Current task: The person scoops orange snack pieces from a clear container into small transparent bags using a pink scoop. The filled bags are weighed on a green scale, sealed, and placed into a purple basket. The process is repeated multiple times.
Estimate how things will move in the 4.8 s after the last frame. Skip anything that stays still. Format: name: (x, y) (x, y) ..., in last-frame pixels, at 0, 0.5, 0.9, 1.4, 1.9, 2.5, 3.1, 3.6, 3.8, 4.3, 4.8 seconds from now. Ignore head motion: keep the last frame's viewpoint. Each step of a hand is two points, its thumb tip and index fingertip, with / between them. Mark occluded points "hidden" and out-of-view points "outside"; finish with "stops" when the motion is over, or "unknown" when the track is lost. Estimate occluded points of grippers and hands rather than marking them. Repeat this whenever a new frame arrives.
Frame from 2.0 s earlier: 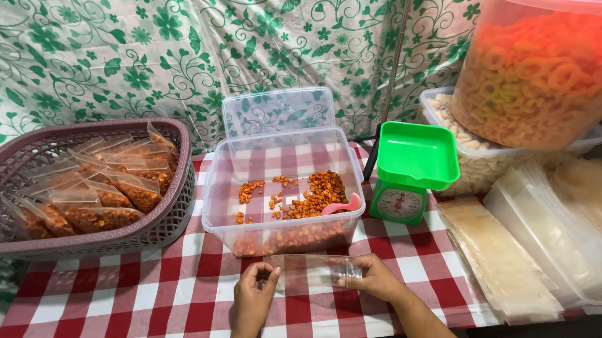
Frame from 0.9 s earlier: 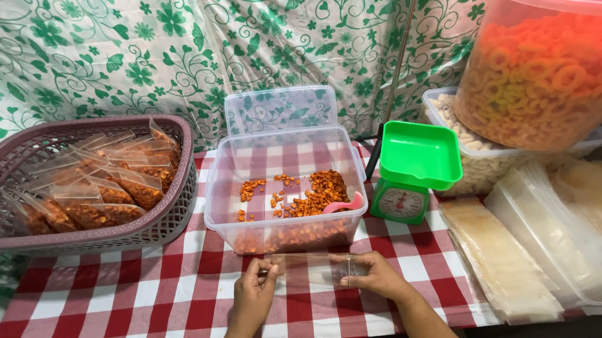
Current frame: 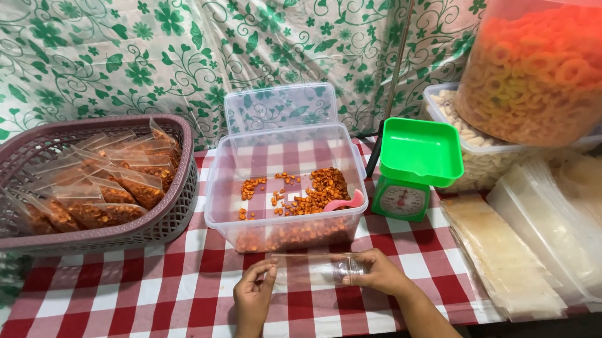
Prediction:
small transparent plastic bag: (316, 270) (315, 272) (314, 272) (318, 269) (317, 267) (316, 268) (315, 271) (315, 273) (313, 271) (312, 270) (301, 279)
left hand: (272, 271)/(275, 267) (271, 271)/(270, 277) (271, 274)/(270, 280) (271, 278)/(273, 268) (275, 272)/(271, 266) (272, 271)/(269, 262) (269, 270)/(271, 263) (268, 270)/(271, 272) (269, 270)/(269, 274) (270, 269)/(268, 272) (335, 292)/(336, 250)
right hand: (341, 284)/(331, 258) (339, 284)/(328, 260) (340, 285)/(328, 260) (347, 279)/(344, 273) (341, 279)/(331, 260) (338, 281)/(328, 257) (337, 284)/(327, 261) (337, 285)/(326, 261) (338, 286)/(328, 260) (338, 285)/(330, 258) (330, 291)/(325, 275)

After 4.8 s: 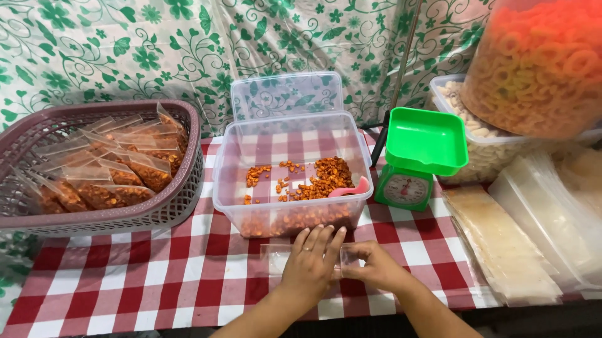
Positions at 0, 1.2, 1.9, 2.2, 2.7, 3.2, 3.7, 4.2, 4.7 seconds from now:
small transparent plastic bag: (306, 260) (240, 160) (242, 160) (239, 161) stops
pink plastic scoop: (350, 189) (311, 167) (288, 197) (292, 194) stops
left hand: (338, 274)/(341, 233) (266, 164)/(233, 140) (266, 165)/(235, 141) (265, 167)/(231, 144) stops
right hand: (333, 272)/(329, 257) (332, 152)/(334, 154) (303, 199)/(299, 199) (314, 191)/(303, 193) (312, 186)/(304, 188) stops

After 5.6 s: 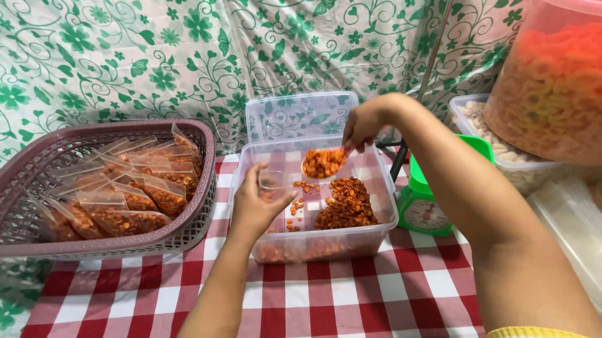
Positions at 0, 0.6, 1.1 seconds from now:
small transparent plastic bag: (273, 184) (294, 180) (278, 178)
pink plastic scoop: (326, 161) (315, 154) (296, 145)
left hand: (298, 197)/(269, 166) (321, 194)/(294, 161) (301, 179)/(278, 157)
right hand: (349, 149)/(344, 149) (327, 127)/(328, 121) (296, 127)/(297, 133)

